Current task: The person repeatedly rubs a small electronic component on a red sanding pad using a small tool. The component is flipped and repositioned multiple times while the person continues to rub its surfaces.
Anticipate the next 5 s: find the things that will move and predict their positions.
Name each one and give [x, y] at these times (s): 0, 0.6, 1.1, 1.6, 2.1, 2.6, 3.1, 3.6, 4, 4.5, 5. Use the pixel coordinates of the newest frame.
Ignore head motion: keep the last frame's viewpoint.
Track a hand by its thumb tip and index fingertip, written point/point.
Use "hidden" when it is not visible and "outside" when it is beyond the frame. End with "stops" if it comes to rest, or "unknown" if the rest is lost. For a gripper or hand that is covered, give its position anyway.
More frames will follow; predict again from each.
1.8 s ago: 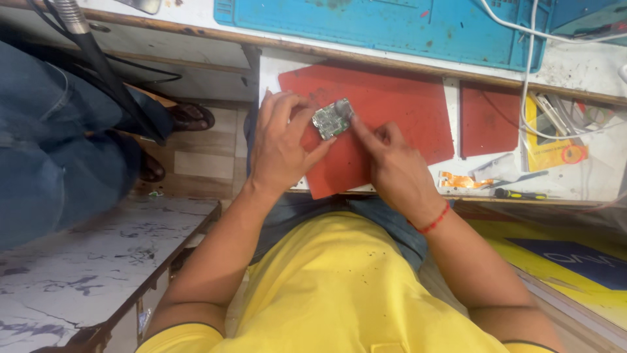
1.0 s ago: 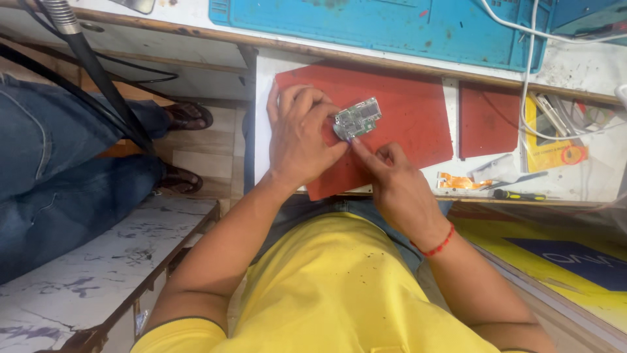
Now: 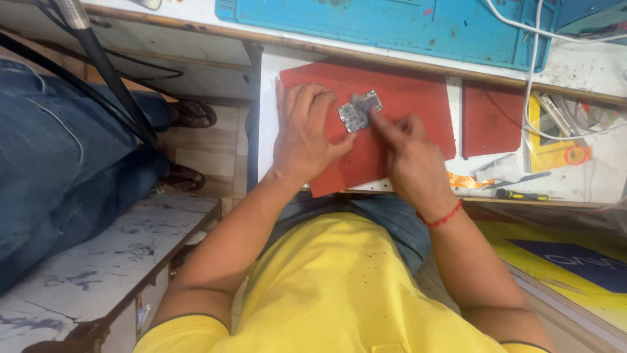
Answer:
purple and teal toothbrush: [372, 117] [370, 139] [372, 134] [374, 137] [379, 124] [380, 108] [390, 114] [369, 140] [380, 117] [386, 127] [370, 136]
right hand: [393, 151]/[366, 118] [394, 151]/[367, 120] [395, 152]/[370, 120] [398, 154]/[373, 122] [399, 152]/[376, 119] [401, 148]/[382, 110] [409, 144]/[393, 110] [398, 154]/[369, 125] [395, 148]/[372, 112] [401, 148]/[380, 111] [396, 149]/[372, 109]

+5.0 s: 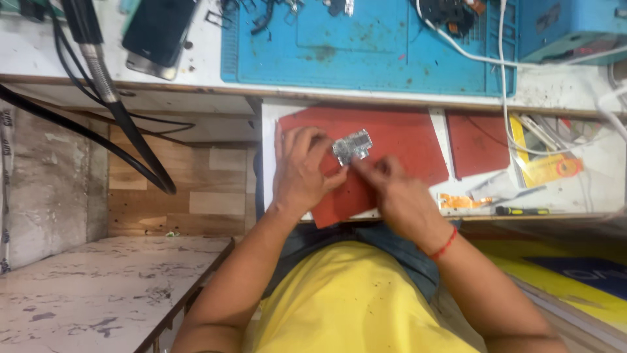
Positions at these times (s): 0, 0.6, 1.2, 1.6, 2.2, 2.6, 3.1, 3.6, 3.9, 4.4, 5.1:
purple and teal toothbrush: [362, 170] [362, 169] [371, 139] [364, 167] [373, 144] [365, 170] [371, 151] [368, 161] [373, 153] [378, 137] [369, 164]

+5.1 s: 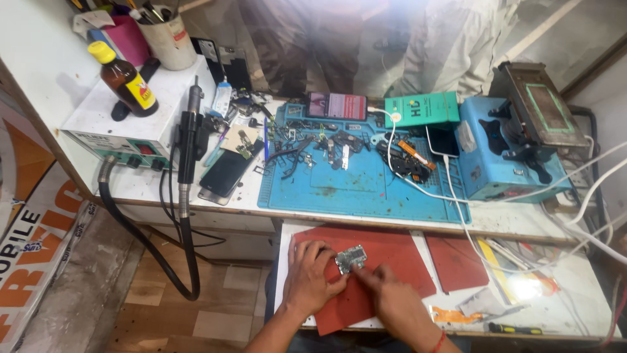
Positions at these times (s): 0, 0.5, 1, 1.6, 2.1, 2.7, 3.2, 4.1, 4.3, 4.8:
purple and teal toothbrush: [364, 276] [363, 277] [362, 279] [364, 257] [369, 258] [363, 283] [364, 282] [362, 255] [370, 276] [362, 279]

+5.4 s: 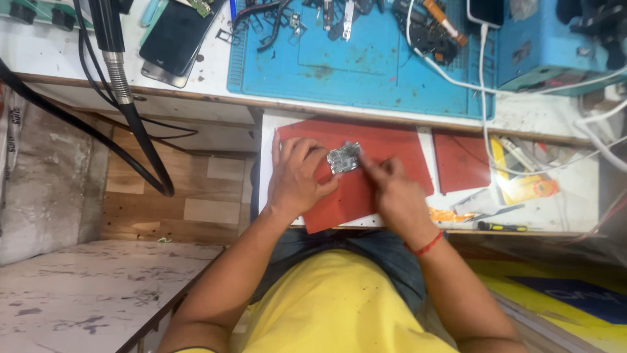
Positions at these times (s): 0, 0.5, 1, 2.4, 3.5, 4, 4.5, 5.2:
purple and teal toothbrush: [365, 163] [356, 158] [363, 167] [359, 177] [364, 162] [360, 165] [359, 173] [360, 151]
left hand: [337, 181]/[328, 154] [471, 284]/[486, 245] [329, 144]/[314, 109] [337, 178]/[329, 149] [334, 178]/[326, 147] [335, 175]/[325, 148] [334, 180]/[325, 152] [334, 179]/[324, 153]
right hand: [381, 188]/[361, 159] [372, 179]/[356, 155] [375, 188]/[358, 163] [373, 189]/[351, 159] [379, 183]/[358, 152] [377, 183]/[356, 154] [378, 190]/[357, 159] [377, 185]/[358, 156]

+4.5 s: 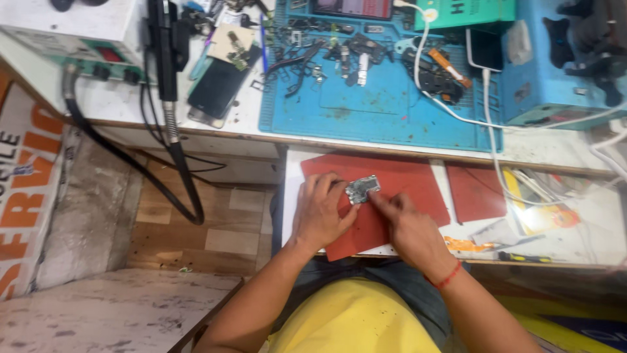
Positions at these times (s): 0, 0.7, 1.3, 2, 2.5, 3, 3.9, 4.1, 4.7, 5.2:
purple and teal toothbrush: [379, 202] [380, 182] [374, 212] [379, 208] [377, 218] [378, 211] [382, 203] [381, 185] [376, 211] [377, 207]

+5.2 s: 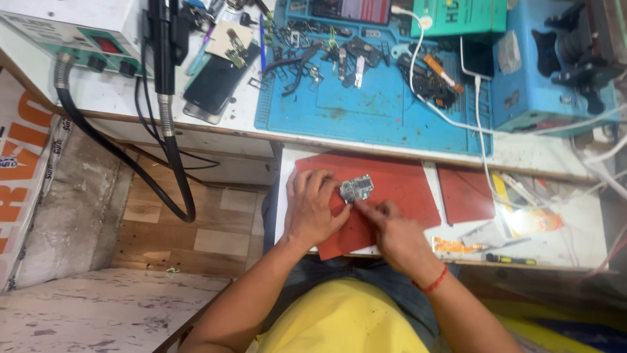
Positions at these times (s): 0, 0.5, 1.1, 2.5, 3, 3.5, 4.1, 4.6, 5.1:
purple and teal toothbrush: [365, 209] [364, 212] [376, 189] [368, 209] [365, 214] [366, 213] [369, 205] [372, 211] [383, 216]
left hand: [346, 209]/[335, 184] [347, 205]/[338, 180] [347, 207]/[337, 185] [347, 208]/[338, 186] [346, 210]/[338, 184] [346, 211]/[335, 188] [348, 211]/[337, 187] [347, 206]/[347, 193] [349, 206]/[350, 190]
right hand: [382, 219]/[362, 194] [381, 218]/[357, 193] [391, 212]/[374, 187] [381, 222]/[360, 194] [385, 225]/[359, 199] [383, 228]/[358, 202] [381, 222]/[361, 198] [371, 198]/[372, 185] [395, 15]/[391, 4]

